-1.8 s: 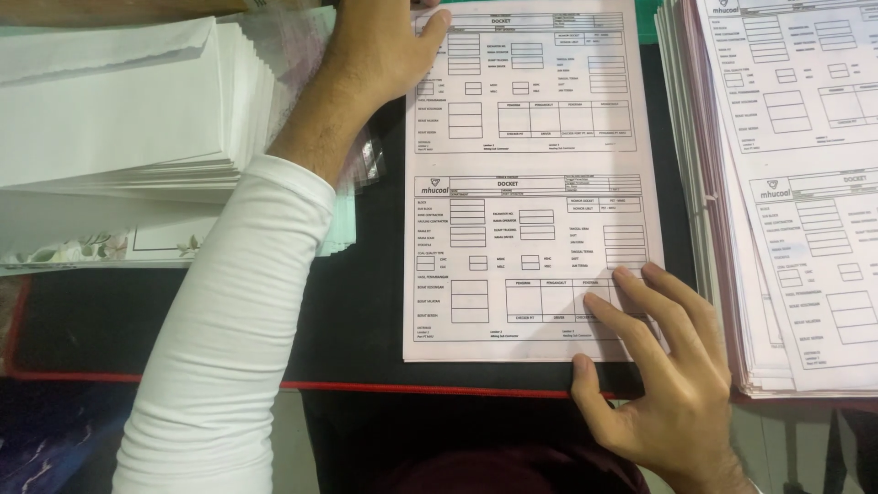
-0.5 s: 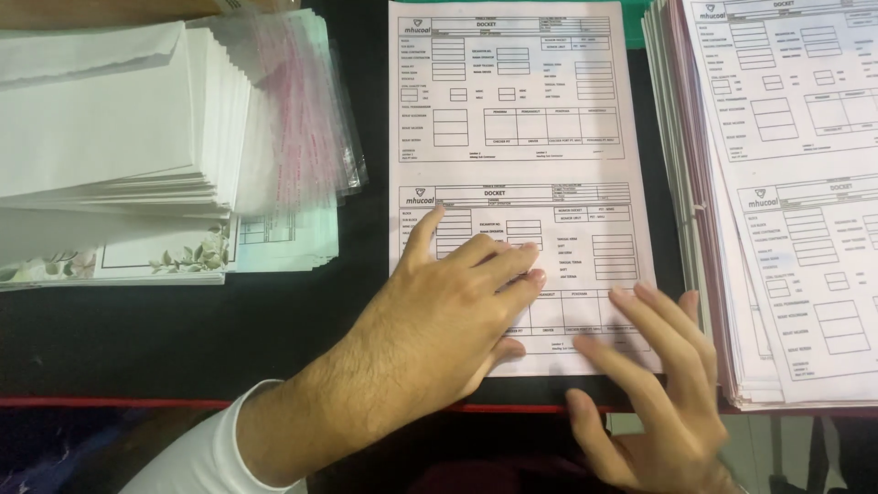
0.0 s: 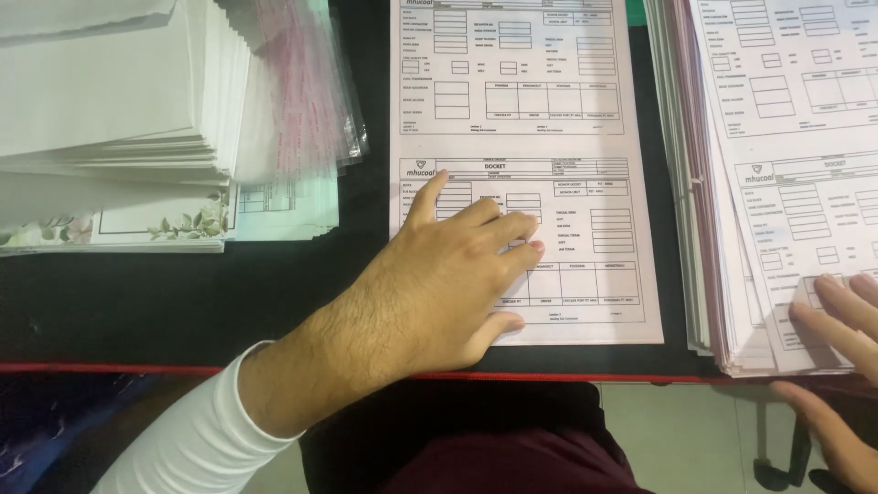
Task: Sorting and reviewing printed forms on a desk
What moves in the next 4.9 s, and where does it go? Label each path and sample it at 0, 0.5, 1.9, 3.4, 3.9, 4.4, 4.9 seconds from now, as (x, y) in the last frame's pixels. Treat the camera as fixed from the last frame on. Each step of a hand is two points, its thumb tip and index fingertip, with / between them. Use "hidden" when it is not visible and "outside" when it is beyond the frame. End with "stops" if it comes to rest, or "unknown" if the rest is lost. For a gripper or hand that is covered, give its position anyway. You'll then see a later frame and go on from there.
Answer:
pink docket form: (827, 151) (805, 172) (514, 156) stops
left hand: (516, 329)/(532, 250) (546, 331)/(525, 263) (355, 11)/(371, 20) outside (470, 25)/outside (476, 178)/(515, 99) (488, 171)/(506, 100)

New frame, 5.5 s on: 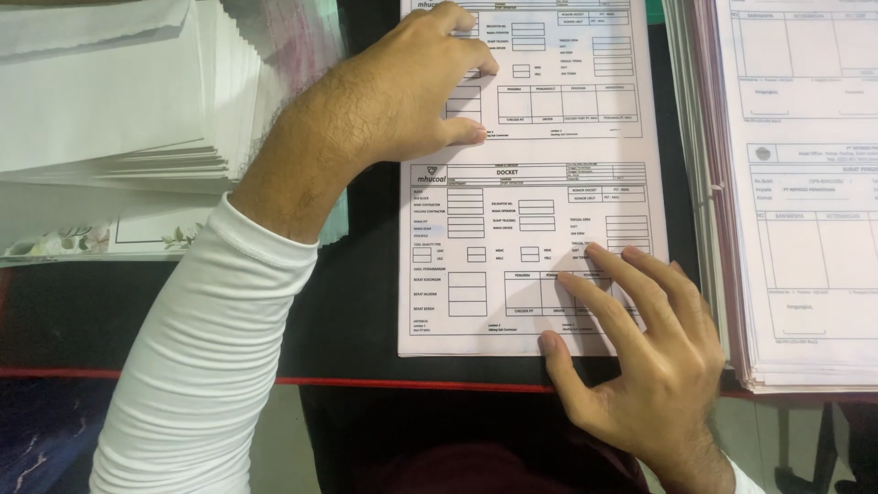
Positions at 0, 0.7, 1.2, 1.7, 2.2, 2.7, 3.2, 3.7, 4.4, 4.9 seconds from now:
pink delivery form with round logo: (840, 136) (840, 136) (840, 136) (840, 136) (840, 136) (840, 136) (840, 136) outside (321, 265) (266, 213)
left hand: (482, 141)/(492, 77) (476, 178)/(486, 89) (473, 182)/(472, 107) (485, 198)/(474, 100) (485, 198)/(511, 93) (487, 195)/(511, 92) (487, 195)/(496, 82) (511, 159)/(494, 83) (283, 144)/(223, 43) (197, 110)/(159, 55)
right hand: (551, 321)/(564, 279) (529, 328)/(539, 281) (395, 364)/(382, 313) (414, 368)/(415, 346) (488, 359)/(503, 305) (567, 404)/(586, 402) (763, 339)/(807, 283) outside (253, 475)/(229, 469) (255, 423)/(248, 374)

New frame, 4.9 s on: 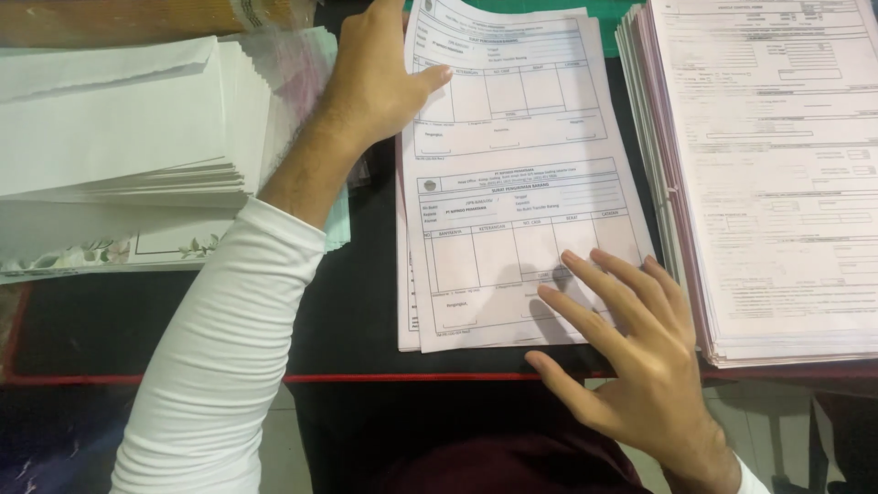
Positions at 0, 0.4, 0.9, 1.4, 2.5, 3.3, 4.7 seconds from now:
pink delivery form with round logo: (514, 162) (532, 157) stops
pink vehicle control form with faded print: (779, 165) (779, 165) (779, 165) (779, 165) (779, 165) (779, 165) (831, 175)
left hand: (448, 74)/(434, 23) (463, 55)/outside (460, 51)/outside (455, 53)/outside (449, 52)/(443, 1) (493, 85)/(509, 47) (555, 210)/(535, 148)
right hand: (529, 348)/(544, 293) (552, 331)/(557, 296) (551, 329)/(557, 303) (548, 331)/(571, 280) (553, 316)/(569, 277) (550, 318)/(567, 280) (779, 305)/(808, 248)

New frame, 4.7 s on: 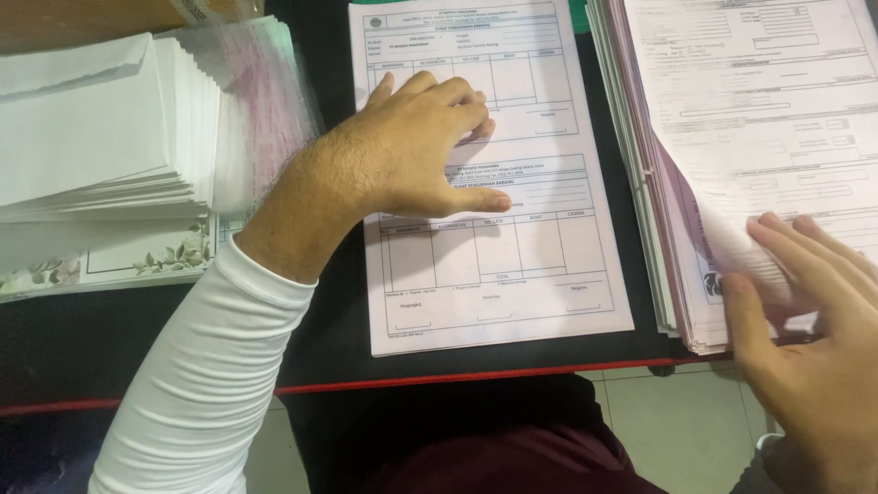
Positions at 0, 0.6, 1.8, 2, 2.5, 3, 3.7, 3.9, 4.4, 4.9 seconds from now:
pink vehicle control form with faded print: (771, 144) (735, 130) (512, 167) stops
left hand: (507, 207)/(482, 142) (529, 86)/(499, 34) (427, 40)/(394, 17) (422, 38)/(395, 13) (413, 38)/outside (416, 37)/outside (437, 41)/(422, 2) (465, 71)/(445, 30) (498, 165)/(451, 147) (508, 172)/(462, 136)
right hand: (731, 281)/(754, 222) (735, 293)/(730, 256) (536, 338)/(545, 286) (545, 341)/(558, 282) (549, 332)/(562, 284) (555, 327)/(570, 282) (552, 328)/(571, 286) (549, 327)/(572, 289) (554, 331)/(573, 290) (761, 287)/(796, 210)

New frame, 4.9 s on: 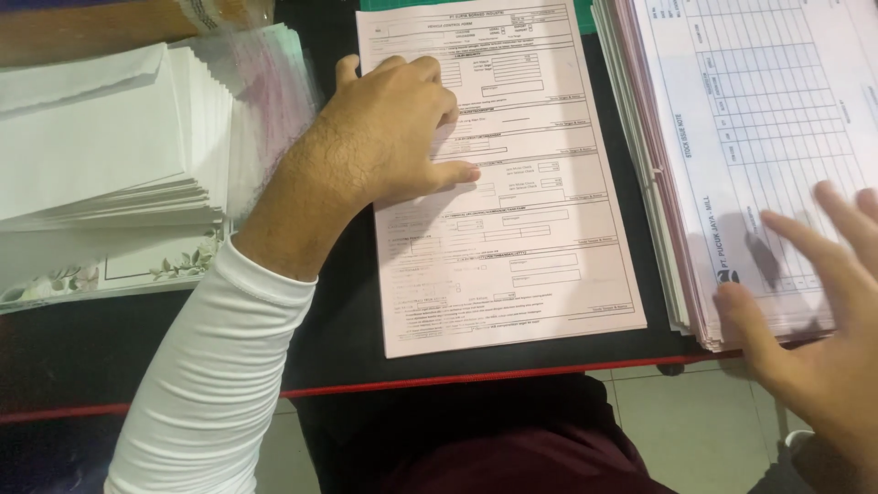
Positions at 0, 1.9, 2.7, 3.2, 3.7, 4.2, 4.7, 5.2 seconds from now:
stock issue note form with blue grid: (772, 147) (767, 137) (509, 164) (514, 165) (515, 165) (513, 165) (513, 163) (519, 160)
left hand: (480, 179)/(435, 143) (486, 135)/(455, 117) (409, 68)/(379, 26) (402, 33)/outside (412, 39)/outside (418, 41)/outside (417, 38)/(406, 3) (489, 120)/(477, 64)
right hand: (733, 296)/(767, 217) (783, 310)/(782, 300) (549, 351)/(553, 299) (555, 344)/(556, 287) (575, 333)/(566, 289) (577, 335)/(572, 287) (573, 334)/(572, 282) (563, 335)/(574, 285)

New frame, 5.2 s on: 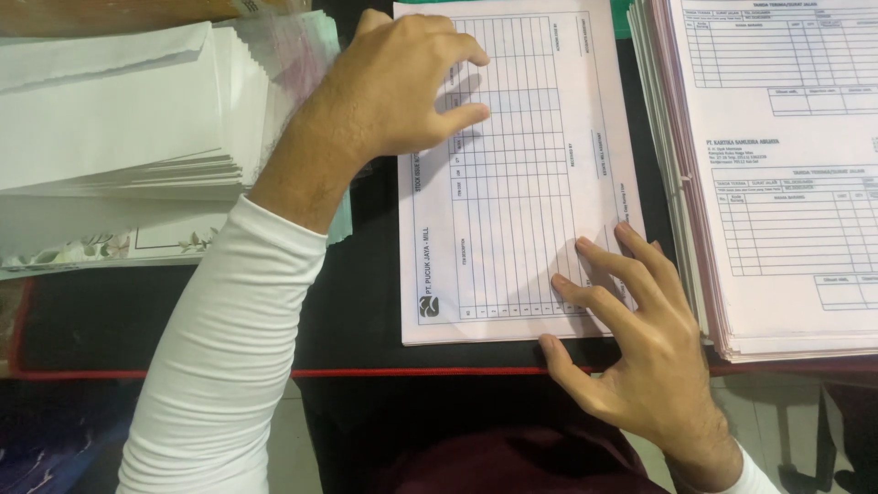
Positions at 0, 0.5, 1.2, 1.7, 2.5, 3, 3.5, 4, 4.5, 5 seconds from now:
pink Kartika Samudra receipt form: (805, 155) (805, 155) (805, 155) (818, 146) (520, 157) (559, 172) (543, 174) stops
left hand: (488, 117)/(481, 60) (471, 168)/(469, 98) (477, 154)/(469, 91) (481, 146)/(470, 93) (430, 30)/(421, 22) (455, 17)/outside (448, 38)/outside (455, 33)/outside (463, 34)/outside (475, 46)/outside
right hand: (543, 337)/(558, 287) (602, 357)/(619, 325) (768, 294)/(803, 234) (877, 286)/outside (606, 292)/(578, 303) (588, 325)/(577, 339) (591, 354)/(605, 328) (586, 338)/(600, 307) (587, 333)/(598, 308) (584, 338)/(598, 295)

